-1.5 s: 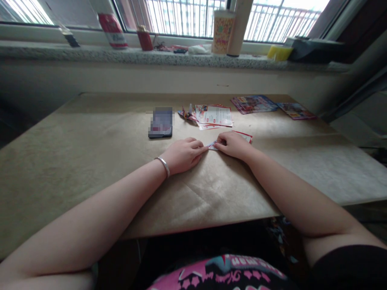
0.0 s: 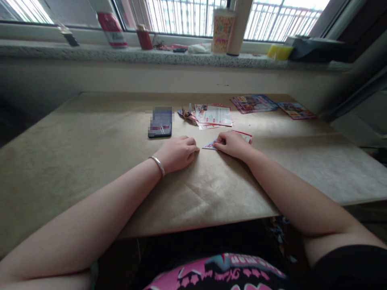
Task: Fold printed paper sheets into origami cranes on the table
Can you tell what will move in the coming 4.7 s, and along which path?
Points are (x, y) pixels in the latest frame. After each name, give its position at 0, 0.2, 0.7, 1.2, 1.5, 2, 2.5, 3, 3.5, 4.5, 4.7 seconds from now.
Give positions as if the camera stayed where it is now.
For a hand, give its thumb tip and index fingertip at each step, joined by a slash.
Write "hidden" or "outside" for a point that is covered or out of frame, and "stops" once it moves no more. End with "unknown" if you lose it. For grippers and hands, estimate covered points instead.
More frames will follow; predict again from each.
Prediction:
red-bordered printed origami sheet: (223, 143) (219, 142) (213, 144) (213, 142) (211, 137) stops
left hand: (194, 153)/(198, 153) (196, 151)/(203, 147) (201, 155)/(206, 152) (199, 156)/(206, 152) (201, 156)/(206, 153) (201, 157)/(210, 151) (202, 157)/(209, 151) (203, 156)/(209, 152) (203, 156)/(209, 152) (201, 157)/(207, 154) (198, 157)/(204, 156)
right hand: (215, 145)/(219, 146) (210, 145)/(214, 147) (213, 145)/(218, 145) (214, 150)/(216, 147) (214, 146)/(212, 147) (215, 146)/(212, 147) (214, 148)/(209, 151) (219, 147)/(215, 150) (234, 141)/(230, 143) (214, 148)/(212, 150) (214, 148)/(211, 151)

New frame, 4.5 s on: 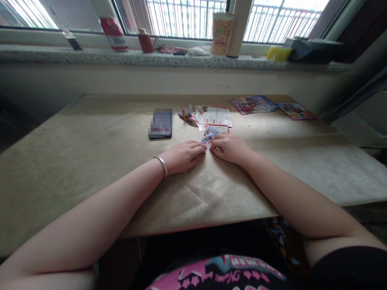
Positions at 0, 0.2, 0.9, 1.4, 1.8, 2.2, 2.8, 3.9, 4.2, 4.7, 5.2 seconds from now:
red-bordered printed origami sheet: (213, 136) (213, 136) (212, 136) (213, 136) (212, 137) (212, 138) (214, 138) (202, 148) stops
left hand: (201, 157)/(207, 155) (198, 158)/(204, 157) (188, 158)/(195, 160) (194, 156)/(199, 156) (194, 156)/(197, 159) (192, 157)/(195, 160) (191, 157)/(194, 161) (195, 154)/(198, 141) (195, 156)/(198, 140) (197, 161)/(200, 135) (196, 160)/(197, 142)
right hand: (214, 149)/(212, 151) (214, 149)/(211, 151) (214, 149)/(209, 150) (207, 154)/(199, 154) (217, 150)/(209, 152) (229, 144)/(219, 148) (238, 139)/(233, 143) (214, 146)/(207, 143) (212, 147)/(205, 142) (216, 140)/(211, 141) (215, 156)/(217, 149)

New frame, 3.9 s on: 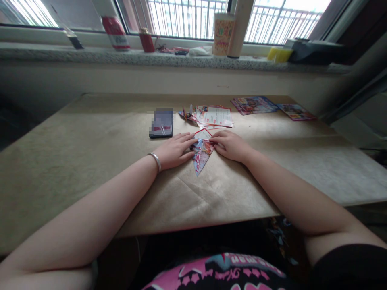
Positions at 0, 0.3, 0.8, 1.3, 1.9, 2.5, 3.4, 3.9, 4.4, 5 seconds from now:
left hand: (195, 154)/(199, 141) (196, 156)/(199, 140) (197, 160)/(201, 135) (196, 159)/(197, 142) (188, 148)/(185, 149) (192, 155)/(198, 151) (204, 160)/(198, 141) (191, 150)/(190, 142) (197, 153)/(199, 142) (203, 158)/(205, 145)
right hand: (214, 146)/(208, 143) (212, 147)/(205, 142) (216, 140)/(211, 141) (215, 156)/(217, 149) (217, 149)/(214, 144) (217, 156)/(214, 153) (205, 160)/(205, 138) (220, 142)/(218, 132) (221, 147)/(212, 136) (217, 146)/(216, 147)

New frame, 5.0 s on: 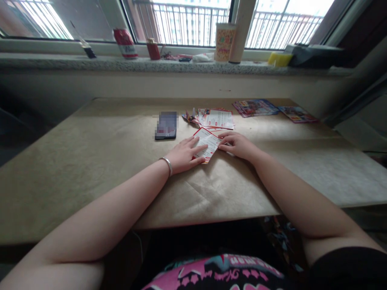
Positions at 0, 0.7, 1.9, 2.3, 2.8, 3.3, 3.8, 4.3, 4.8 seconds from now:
left hand: (205, 159)/(207, 146) (206, 161)/(207, 146) (209, 163)/(212, 151) (210, 165)/(213, 153) (210, 165)/(213, 152) (211, 167)/(213, 152) (209, 166)/(211, 138) (209, 162)/(212, 134) (207, 160)/(211, 135)
right hand: (218, 147)/(218, 148) (219, 144)/(220, 145) (219, 139)/(220, 131) (217, 136)/(222, 141) (217, 138)/(222, 142) (216, 143)/(223, 145) (217, 147)/(216, 145) (217, 150)/(219, 150) (217, 150)/(218, 150)

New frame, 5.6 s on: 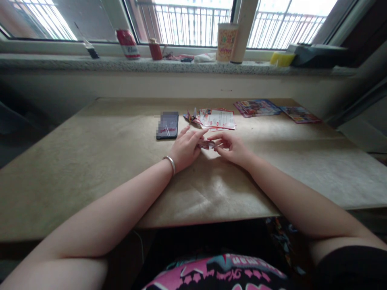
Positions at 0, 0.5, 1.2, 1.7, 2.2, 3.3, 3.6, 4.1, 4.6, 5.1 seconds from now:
red-bordered printed origami sheet: (207, 145) (205, 143) (207, 141) (206, 139) (206, 139) (207, 142) (207, 140) (207, 140) (210, 141) (210, 138)
left hand: (199, 146)/(208, 131) (209, 147)/(205, 140) (206, 143)/(208, 143) (207, 143)/(205, 142) (205, 143)/(204, 144) (207, 145)/(202, 150) (207, 146)/(201, 150) (207, 146)/(201, 150) (206, 147)/(203, 150) (205, 147)/(205, 152)
right hand: (213, 150)/(210, 142) (210, 146)/(208, 144) (211, 143)/(210, 143) (212, 143)/(212, 145) (212, 144)/(212, 145) (213, 146)/(211, 148) (215, 145)/(213, 146) (216, 145)/(215, 147) (222, 138)/(221, 137) (219, 139)/(222, 125)

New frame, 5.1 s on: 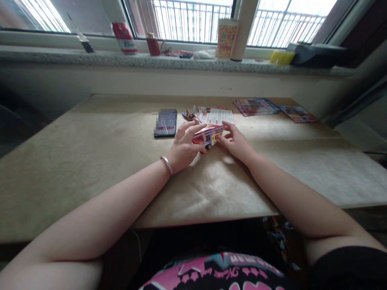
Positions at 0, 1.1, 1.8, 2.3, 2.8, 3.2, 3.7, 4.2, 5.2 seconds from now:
red-bordered printed origami sheet: (209, 136) (207, 142) (205, 145) (203, 143) stops
left hand: (203, 146)/(203, 151) (201, 156)/(206, 151) (205, 157)/(206, 153) (206, 159)/(206, 158) (206, 162)/(205, 161) stops
right hand: (218, 138)/(221, 123) (225, 145)/(221, 145) (218, 154)/(213, 150) (215, 150)/(213, 151) (214, 153)/(212, 152) (219, 152)/(218, 152) (215, 151)/(214, 152) (214, 148)/(215, 147) (217, 151)/(216, 151)

